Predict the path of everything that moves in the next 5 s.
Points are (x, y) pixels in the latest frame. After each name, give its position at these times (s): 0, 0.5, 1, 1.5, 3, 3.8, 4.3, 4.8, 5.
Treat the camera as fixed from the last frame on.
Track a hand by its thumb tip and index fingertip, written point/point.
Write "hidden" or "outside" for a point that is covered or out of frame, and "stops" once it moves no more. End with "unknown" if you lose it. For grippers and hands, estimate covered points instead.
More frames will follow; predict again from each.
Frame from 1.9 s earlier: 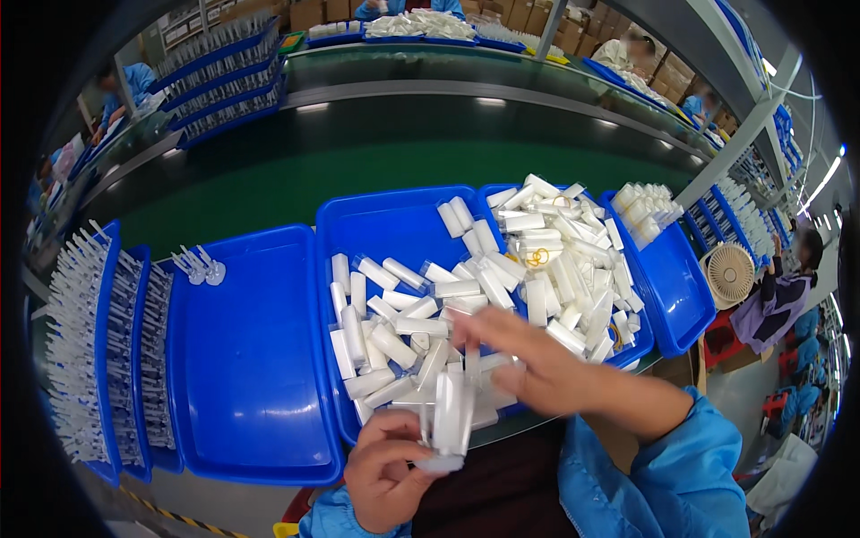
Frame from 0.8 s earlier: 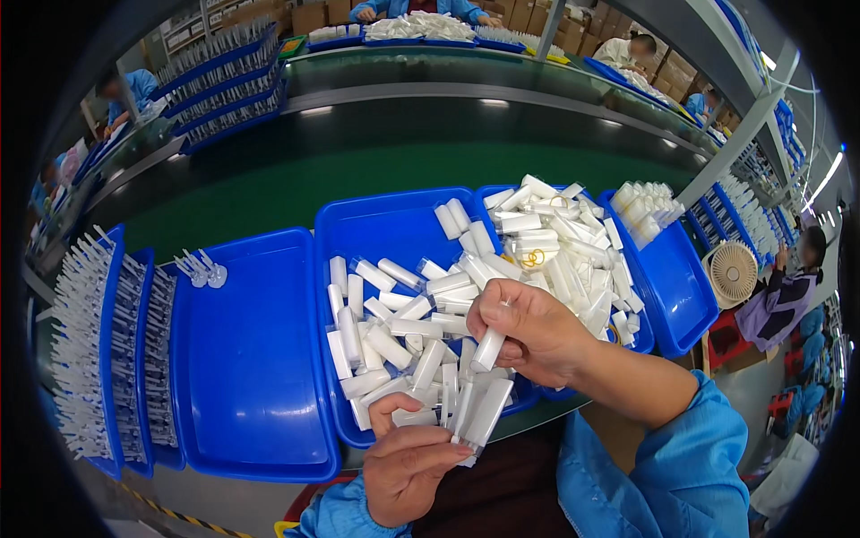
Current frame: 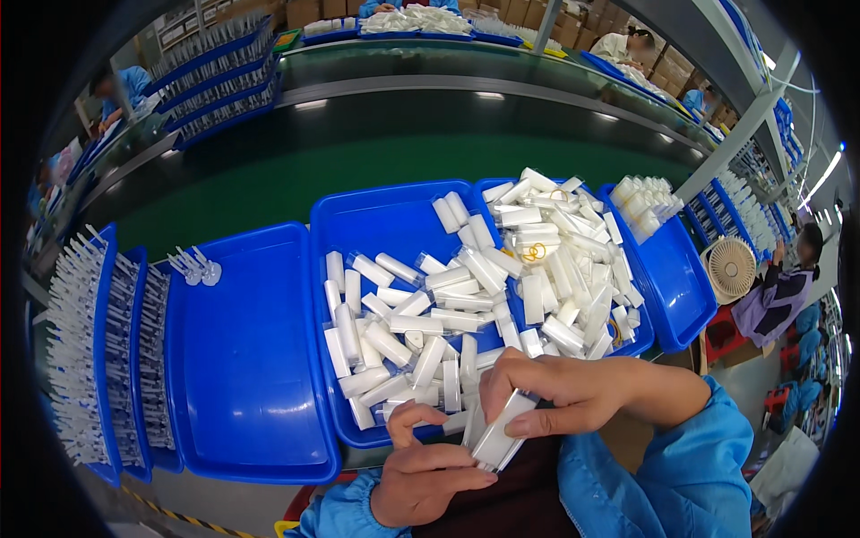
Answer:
white pronged holder with wedge tubes: (493, 437) (443, 421) (466, 415) (489, 415) (545, 454) (531, 431) (516, 434) (513, 404) (481, 417)
white wedge tube in clear sleeve: (504, 430) (449, 414) hidden hidden hidden hidden hidden hidden hidden
white wedge tube in clear sleeve: (481, 270) (484, 267) (462, 306) (493, 340) hidden hidden hidden hidden hidden
yellow rubber band: hidden hidden hidden hidden (633, 323) (620, 318) (614, 315) (557, 384) (545, 422)
left hand: (472, 472)/(475, 485) (442, 455)/(415, 442) (458, 449)/(459, 443) (476, 448)/(475, 441) (571, 501)/(566, 480) (561, 457)/(547, 442) (547, 454)/(535, 444) (552, 410)/(534, 389) (527, 429)/(512, 405)
right hand: (512, 434)/(491, 417) (463, 298)/(473, 241) (446, 292)/(427, 257) (483, 325)/(474, 326) (524, 488)/(523, 463) (607, 325)/(613, 321) (623, 303)/(629, 304) (573, 369)/(585, 363) (562, 412)/(566, 406)

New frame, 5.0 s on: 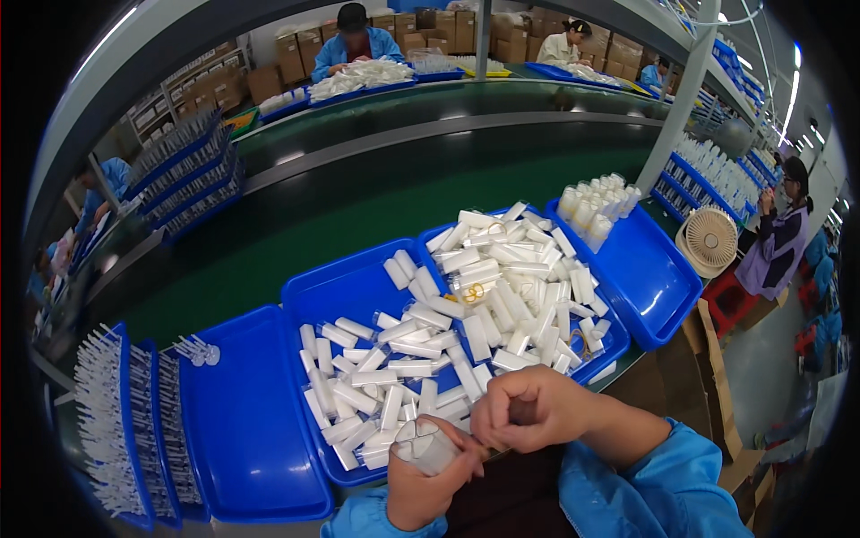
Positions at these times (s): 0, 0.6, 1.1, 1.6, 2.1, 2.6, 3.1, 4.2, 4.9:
white pronged holder with wedge tubes: (426, 449) (434, 445) (466, 472) (636, 210) (622, 209) (624, 199) stops
white pronged holder with wedge tubes: (207, 352) (207, 352) (207, 352) (207, 352) (197, 341) (224, 370) (394, 462) (407, 468) (385, 445)
white wedge tube in clear sleeve: (396, 273) (396, 273) (396, 273) (396, 273) (396, 273) (401, 307) (409, 362) (436, 458) (401, 433)
yellow rubber band: (481, 449) (424, 502) (466, 473) hidden hidden hidden hidden hidden hidden
left hand: (476, 456)/(461, 435) (452, 445)/(362, 381) (469, 468)/(423, 429) (230, 417)/(214, 383) (211, 358)/(204, 343) (229, 383)/(222, 380) (398, 486)/(393, 476) (415, 486)/(401, 476) (402, 476)/(397, 470)
right hand: (495, 440)/(503, 433) outside/(433, 528) (486, 493)/(438, 453) (634, 211)/(647, 195) (614, 207)/(624, 201) (385, 274)/(385, 256) (397, 356)/(382, 328) (431, 459)/(425, 445) (420, 350)/(399, 329)

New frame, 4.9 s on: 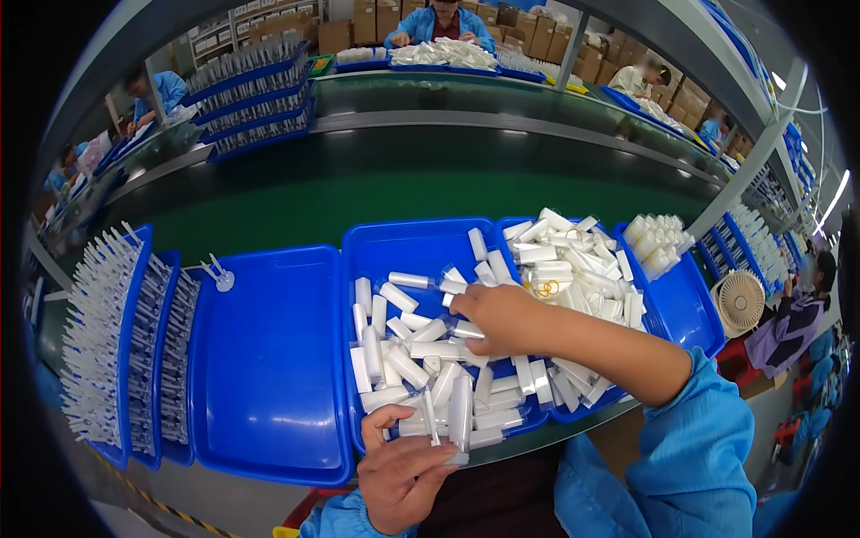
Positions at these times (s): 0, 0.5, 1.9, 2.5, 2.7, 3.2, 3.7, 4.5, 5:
white pronged holder with wedge tubes: (449, 422) (476, 414) (434, 406) (470, 407) (473, 410) (476, 415) (426, 397) (471, 412) (487, 420)
white wedge tube in clear sleeve: (461, 412) (486, 405) hidden hidden hidden hidden hidden hidden hidden
white wedge tube in clear sleeve: (469, 330) (478, 316) (443, 396) hidden hidden hidden hidden hidden hidden
white wedge tube in clear sleeve: (451, 288) (451, 288) (439, 291) (465, 336) (472, 343) (481, 373) (433, 392) hidden hidden
white wedge tube in clear sleeve: hidden hidden hidden hidden hidden hidden (479, 327) (468, 358) (492, 383)
left hand: (450, 457)/(450, 451) (468, 448)/(473, 441) (439, 438)/(427, 427) (461, 439)/(461, 431) (462, 442)/(464, 436) (466, 453)/(469, 442) (429, 434)/(408, 422) (461, 443)/(458, 437) (465, 456)/(467, 451)
right hand: (477, 332)/(460, 306) (464, 311)/(452, 291) (452, 294)/(438, 278) (449, 324)/(435, 318) (460, 335)/(455, 329) (471, 369)/(468, 353) (453, 312)/(433, 288) (484, 366)/(464, 347) (492, 389)/(484, 380)

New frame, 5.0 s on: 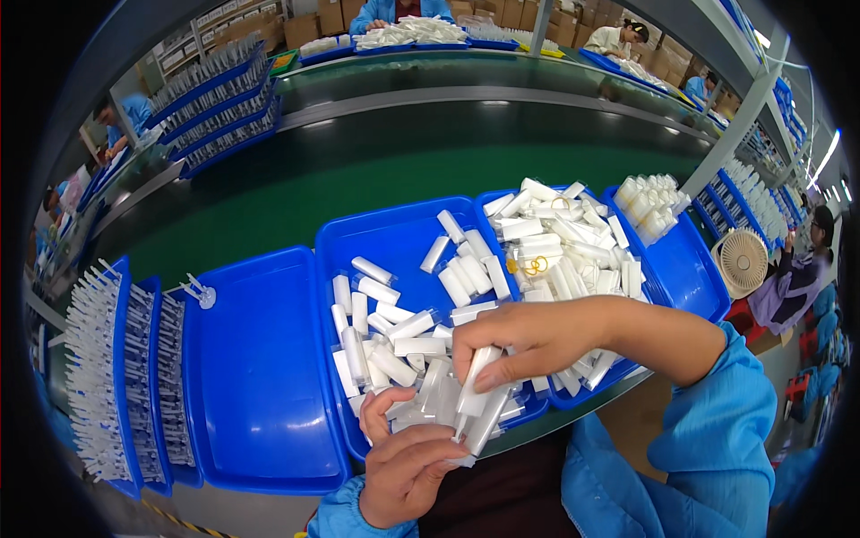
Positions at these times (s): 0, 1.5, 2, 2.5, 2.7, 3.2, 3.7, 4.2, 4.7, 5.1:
white pronged holder with wedge tubes: (476, 422) (521, 436) (491, 475) (465, 430) (515, 436) (541, 439) (542, 449) (701, 221) (681, 208) (674, 204)
yellow rubber band: hidden (613, 320) (585, 402) (524, 446) (518, 433) (506, 440) hidden hidden hidden hidden
left hand: (460, 457)/(462, 452) (551, 447)/(545, 418) (524, 528)/(529, 485) (501, 438)/(395, 341) (509, 432)/(427, 365) (533, 468)/(463, 338) (555, 451)/(499, 361) (355, 430)/(323, 371) (225, 321)/(218, 298) (216, 300)/(214, 292)
right hand: (480, 387)/(472, 377) (625, 321)/(628, 316) (632, 364)/(614, 391) (624, 411)/(587, 382) (525, 452)/(489, 408) (519, 461)/(521, 417) (529, 483)/(517, 450) (700, 216)/(709, 204) (676, 211)/(678, 213) (507, 271)/(501, 251)

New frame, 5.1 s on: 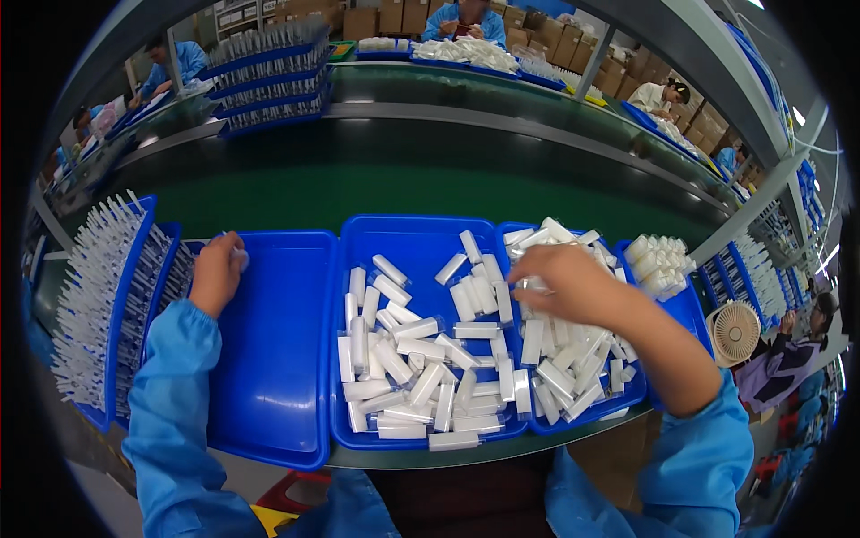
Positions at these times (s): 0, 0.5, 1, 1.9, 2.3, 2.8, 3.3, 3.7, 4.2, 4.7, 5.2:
white pronged holder with wedge tubes: (238, 257) (358, 435) (462, 431) (439, 454) (406, 427) (391, 413) (436, 411) (446, 423) (422, 417) (405, 408) (456, 420)
white wedge tube in clear sleeve: hidden hidden (494, 359) (477, 411) (423, 424) (411, 403) (454, 403) hidden hidden hidden hidden
white wedge tube in clear sleeve: hidden hidden hidden hidden (408, 316) (410, 299) (446, 346) (464, 380) (433, 410) (421, 398) hidden
white wedge tube in clear sleeve: hidden hidden (445, 259) (445, 259) (445, 259) (445, 259) (445, 259) (445, 259) (445, 259) (442, 280) (462, 372)
left hand: (236, 256)/(236, 248) (371, 444)/(350, 425) (455, 455)/(460, 451) (442, 489)/(419, 470) (415, 459)/(401, 441) (407, 449)/(395, 433) (434, 441)/(437, 432) (440, 453)/(428, 445) (421, 450)/(405, 429) (411, 444)/(401, 428) (443, 454)/(446, 442)
right hand: (522, 298)/(520, 278) (447, 300)/(434, 267) (492, 335)/(475, 331) (469, 410)/(468, 401) (426, 427)/(410, 407) (405, 290)/(389, 259) (443, 335)/(434, 326) (462, 368)/(458, 364) (431, 415)/(425, 404) (451, 292)/(435, 277) (483, 393)/(456, 379)

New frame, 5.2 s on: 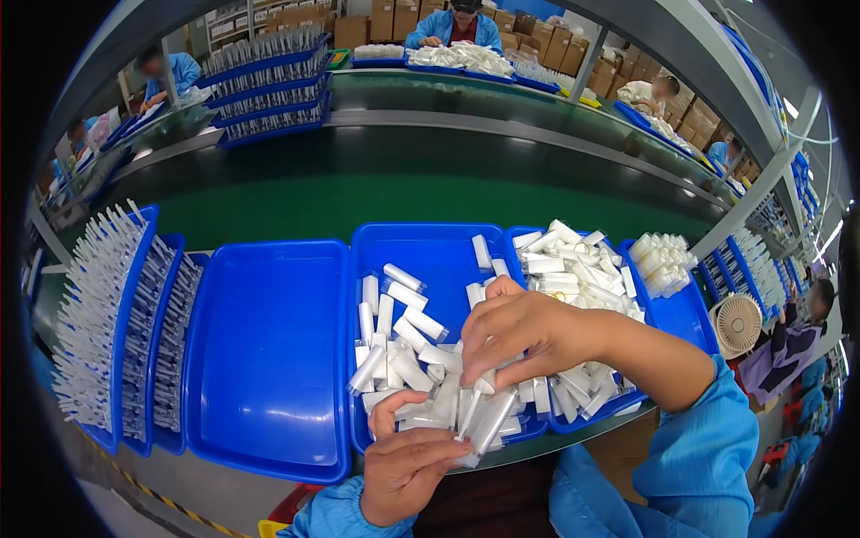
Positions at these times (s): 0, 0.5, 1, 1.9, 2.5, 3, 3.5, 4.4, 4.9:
white pronged holder with wedge tubes: (481, 424) (468, 430) (452, 443) (425, 407) (468, 423) (489, 444) (505, 449) (550, 469) (511, 428)
white wedge tube in clear sleeve: (482, 377) (470, 385) (457, 429) (429, 395) hidden hidden hidden hidden hidden
white wedge tube in clear sleeve: (404, 278) (404, 278) (404, 278) (414, 296) (487, 372) (519, 395) (533, 440) hidden hidden
yellow rubber band: hidden hidden hidden hidden hidden hidden hidden (616, 389) (590, 396)
left hand: (466, 460)/(469, 447) (452, 466)/(458, 453) (455, 458)/(429, 442) (424, 442)/(417, 434) (450, 460)/(456, 452) (477, 477)/(476, 476) (487, 485)/(446, 400) (572, 504)/(567, 480) (550, 446)/(535, 422)
right hand: (502, 395)/(475, 384) (485, 411)/(449, 396) (484, 451)/(458, 431) (430, 301)/(414, 291) (499, 391)/(480, 380) (508, 401)/(507, 394) (514, 450)/(511, 438) (612, 372)/(615, 363) (597, 398)/(597, 386)

